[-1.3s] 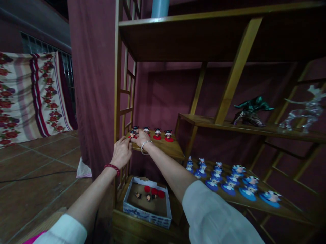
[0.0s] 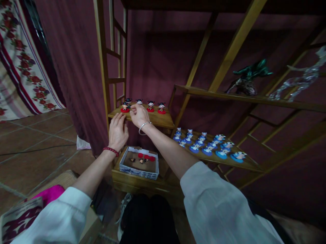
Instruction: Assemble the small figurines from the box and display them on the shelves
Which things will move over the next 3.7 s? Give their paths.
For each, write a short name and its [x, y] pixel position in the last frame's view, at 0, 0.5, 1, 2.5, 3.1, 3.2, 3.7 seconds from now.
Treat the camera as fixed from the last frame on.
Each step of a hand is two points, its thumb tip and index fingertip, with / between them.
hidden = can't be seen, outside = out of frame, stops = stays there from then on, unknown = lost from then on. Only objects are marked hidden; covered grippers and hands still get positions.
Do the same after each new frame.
left hand: [126, 125]/[128, 116] [136, 143]/[137, 133] [141, 162]/[144, 158] unknown
right hand: [132, 112]/[130, 109] [134, 132]/[129, 131] [144, 152]/[140, 151] [143, 161]/[140, 161] [144, 159]/[142, 160] stops

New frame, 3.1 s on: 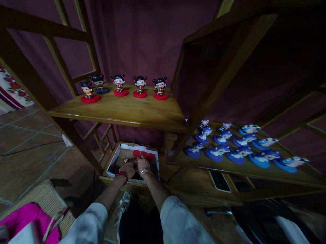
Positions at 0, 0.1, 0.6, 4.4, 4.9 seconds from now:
round red base: [136, 153] [136, 153] [136, 153] hidden [134, 172]
left hand: [134, 168]/[135, 168] [134, 168]/[135, 167] [133, 164]/[136, 161] [140, 167]/[142, 167] [132, 169]/[136, 170]
right hand: [139, 161]/[137, 161] [140, 161]/[137, 160] [140, 164]/[137, 160] [143, 174]/[141, 168] [145, 176]/[144, 172]

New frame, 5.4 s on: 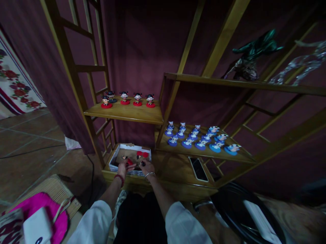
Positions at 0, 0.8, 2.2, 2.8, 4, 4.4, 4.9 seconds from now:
small black-haired boy figurine: [143, 163] [145, 162] [135, 160] [135, 161] [134, 162] [134, 164] [133, 165]
left hand: [128, 160]/[130, 160] [125, 162]/[128, 160] [124, 163]/[128, 159] [124, 164]/[127, 161] [125, 166]/[129, 164] stops
right hand: [141, 164]/[140, 163] [143, 161]/[142, 159] [135, 161]/[134, 154] [135, 163]/[134, 155] [134, 165]/[131, 156] [134, 168]/[130, 158] [133, 169]/[127, 164]

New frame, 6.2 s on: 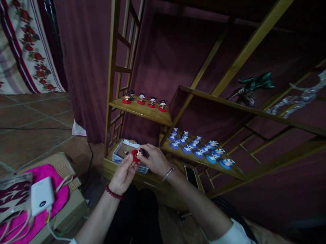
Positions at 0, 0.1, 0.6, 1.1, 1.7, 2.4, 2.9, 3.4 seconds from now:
small black-haired boy figurine: [140, 154] [140, 153] [141, 153] [141, 151] [143, 153] [143, 152] [141, 151] [139, 138]
round red base: [135, 157] [135, 156] [136, 156] [137, 155] [140, 158] [141, 158] [139, 156] [137, 143]
left hand: [133, 155]/[136, 153] [134, 155]/[136, 152] [134, 156]/[137, 153] [135, 154]/[136, 151] [140, 158]/[141, 154] [141, 160]/[144, 154] [141, 158]/[142, 151] [138, 145]/[141, 139]
right hand: [139, 155]/[137, 152] [139, 155]/[138, 152] [139, 156]/[139, 153] [141, 154]/[137, 145] [143, 156]/[139, 147] [143, 156]/[139, 147] [141, 154]/[137, 146] [137, 149]/[136, 130]

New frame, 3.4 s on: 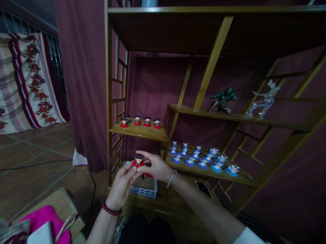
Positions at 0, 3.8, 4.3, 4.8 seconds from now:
small black-haired boy figurine: [139, 160] [136, 125] stops
round red base: [138, 165] [136, 129] stops
left hand: [138, 167]/[140, 161] [136, 137]/[134, 127] stops
right hand: [138, 171]/[135, 152] [133, 128]/[135, 122] [133, 128]/[135, 123] unknown

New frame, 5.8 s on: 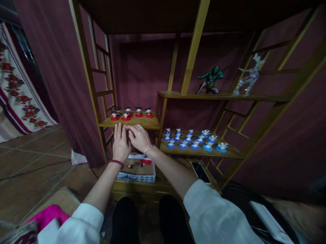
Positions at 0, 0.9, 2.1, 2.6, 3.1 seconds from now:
round red base: [149, 163] [149, 163] hidden hidden [143, 167]
left hand: [128, 138]/[126, 125] [140, 173]/[142, 170] [139, 171]/[141, 167] stops
right hand: [131, 132]/[124, 127] [142, 169]/[138, 168] unknown

